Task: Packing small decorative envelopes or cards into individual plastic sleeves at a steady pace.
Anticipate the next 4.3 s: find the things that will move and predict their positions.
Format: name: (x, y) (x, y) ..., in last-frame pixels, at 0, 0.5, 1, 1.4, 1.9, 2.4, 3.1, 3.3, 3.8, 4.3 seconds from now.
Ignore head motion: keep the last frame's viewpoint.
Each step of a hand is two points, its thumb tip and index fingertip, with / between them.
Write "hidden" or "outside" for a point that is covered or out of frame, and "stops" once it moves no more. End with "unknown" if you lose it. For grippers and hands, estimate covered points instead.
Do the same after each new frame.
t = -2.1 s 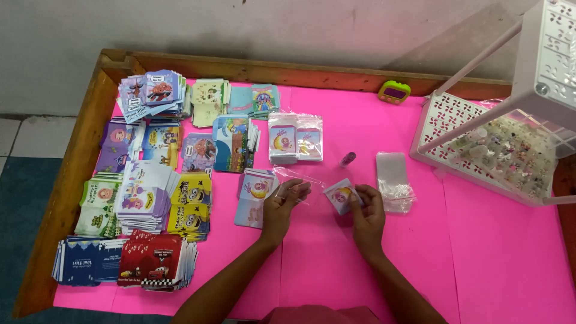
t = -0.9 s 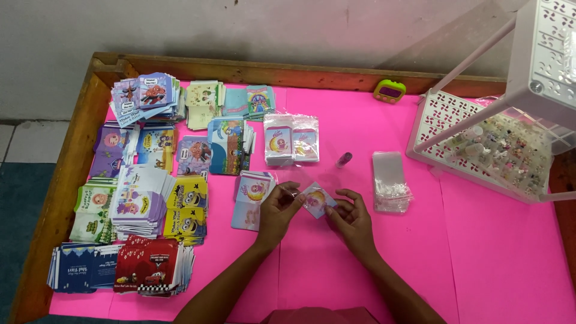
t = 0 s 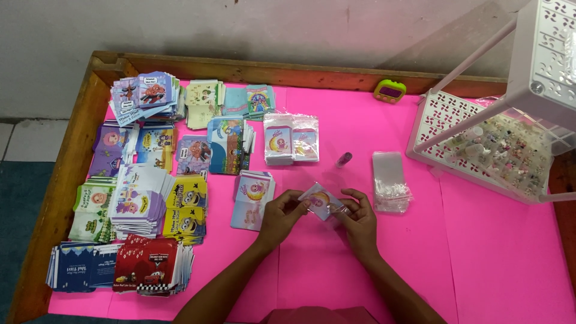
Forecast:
folded moon-print envelope: (320, 202) (323, 199) (324, 198) (324, 199) (324, 200) (315, 192) (326, 201) (326, 199) (326, 203) (329, 211)
clear plastic sleeve: (322, 203) (329, 205) (329, 205) (330, 205) (330, 206) (321, 187) (328, 193) (328, 192) (328, 196) (331, 203)
left hand: (310, 203)/(310, 195) (308, 201)/(306, 198) (311, 202)/(308, 194) (310, 200)/(308, 195) (304, 195)/(303, 189) (308, 204)/(306, 199) (314, 206)/(314, 201) (311, 203)/(314, 200) (314, 206)/(314, 202) (315, 213)/(317, 209)
right hand: (331, 211)/(343, 191) (332, 208)/(344, 193) (331, 207)/(344, 193) (330, 208)/(343, 192) (327, 210)/(341, 192) (359, 195)/(346, 188) (329, 204)/(329, 208) (329, 202)/(330, 207) (332, 201)/(331, 203) (351, 199)/(344, 201)

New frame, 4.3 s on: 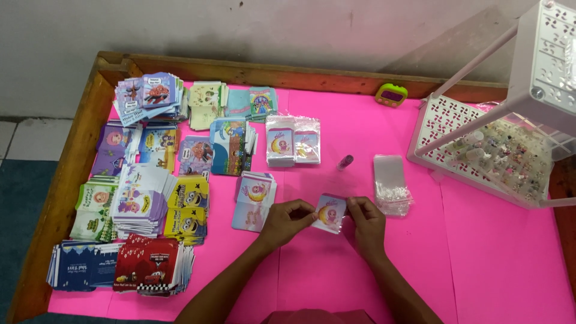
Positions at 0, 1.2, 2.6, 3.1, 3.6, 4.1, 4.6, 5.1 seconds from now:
folded moon-print envelope: (329, 213) (309, 149) (303, 146) stops
clear plastic sleeve: (331, 206) (310, 144) (304, 141) stops
left hand: (316, 215)/(317, 212) (313, 213)/(313, 217) (317, 221)/(312, 220) (309, 207)/(306, 219) (316, 214)/(306, 227) (322, 222)/(314, 230) (288, 194)/(280, 197) (267, 187)/(267, 178)
right hand: (351, 202)/(344, 204) (315, 167)/(324, 159) (301, 170)/(300, 161) (316, 208)/(315, 202) (314, 210)/(313, 200) stops

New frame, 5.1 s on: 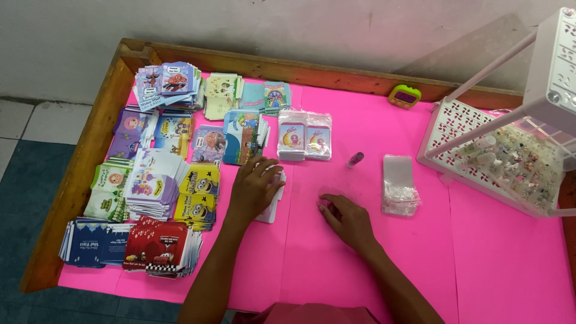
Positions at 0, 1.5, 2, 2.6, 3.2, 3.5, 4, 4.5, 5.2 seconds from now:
unfolded moon-print envelope with white back: (267, 198) (324, 208) (327, 194) stops
purple glue stick: (356, 159) (356, 159) (356, 159) (356, 160) (359, 212) (346, 225) (346, 224) (345, 197) (345, 197)
left hand: (281, 179)/(281, 170) (319, 214)/(316, 211) (315, 196)/(310, 200) (318, 216)/(322, 202) (322, 210)/(326, 198) (323, 210)/(328, 202) (322, 213)/(329, 206) stops
right hand: (323, 206)/(323, 197) (336, 209)/(331, 205) (342, 204)/(331, 204) (350, 166)/(366, 154) (350, 212)/(357, 199) (338, 225)/(344, 220) (336, 224)/(342, 220) (335, 195)/(342, 191) (338, 196)/(344, 192)

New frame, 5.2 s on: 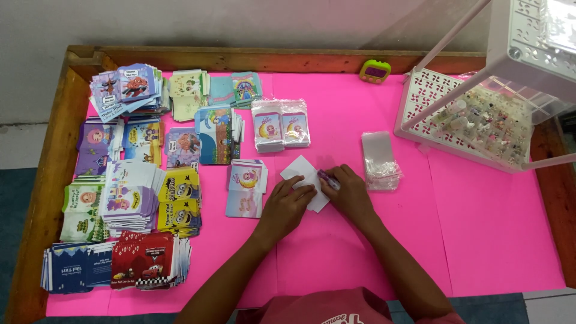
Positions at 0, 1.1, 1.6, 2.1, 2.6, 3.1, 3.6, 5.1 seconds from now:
purple glue stick: (328, 180) (339, 199) (333, 201) (337, 197) (337, 196) (337, 196) (342, 197) (325, 178)
right hand: (322, 180)/(327, 175) (329, 200)/(334, 194) (326, 200)/(332, 196) (329, 195)/(335, 192) (329, 194)/(335, 191) (329, 195)/(335, 192) (332, 196)/(341, 192) (319, 178)/(325, 175)

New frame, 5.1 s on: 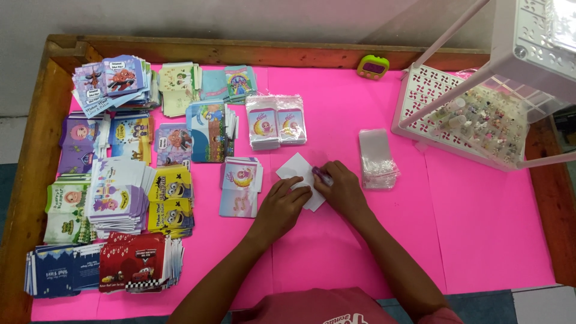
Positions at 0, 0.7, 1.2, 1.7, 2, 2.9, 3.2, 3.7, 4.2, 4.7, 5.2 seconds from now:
purple glue stick: (322, 176) (333, 207) (335, 195) (329, 184) (330, 186) (327, 211) (325, 181) (322, 175) (320, 217) (325, 211) (331, 186)
left hand: (303, 199)/(311, 193) (305, 197)/(307, 180) (304, 197)/(307, 182) (305, 197)/(307, 182) (304, 198)/(307, 182) (304, 197)/(307, 182) (304, 197)/(307, 182) (303, 198)/(310, 186) stops
right hand: (315, 176)/(322, 174) (324, 208)/(328, 202) (324, 196)/(331, 192) (319, 184)/(327, 180) (320, 186)/(328, 182) (319, 215)/(323, 207) (317, 182)/(324, 179) (312, 175)/(321, 172) (311, 215)/(316, 215) (316, 212)/(322, 206) (322, 187)/(330, 183)

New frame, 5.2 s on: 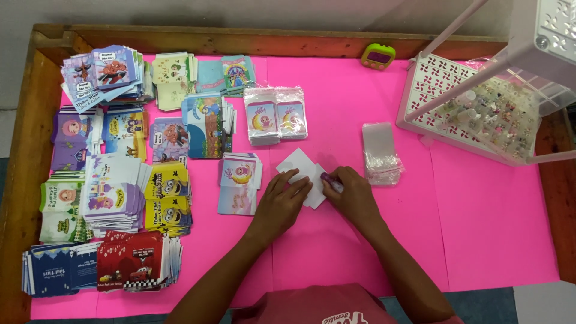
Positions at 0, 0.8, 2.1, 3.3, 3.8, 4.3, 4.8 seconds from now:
purple glue stick: (332, 183) (323, 212) (327, 175) (332, 183) (325, 174) (323, 210) (327, 210)
right hand: (323, 183)/(331, 179) (313, 212)/(320, 210) (320, 175)/(325, 172) (323, 184)/(331, 180) (315, 173)/(324, 170) (319, 211)/(323, 210) (317, 210)/(322, 205)

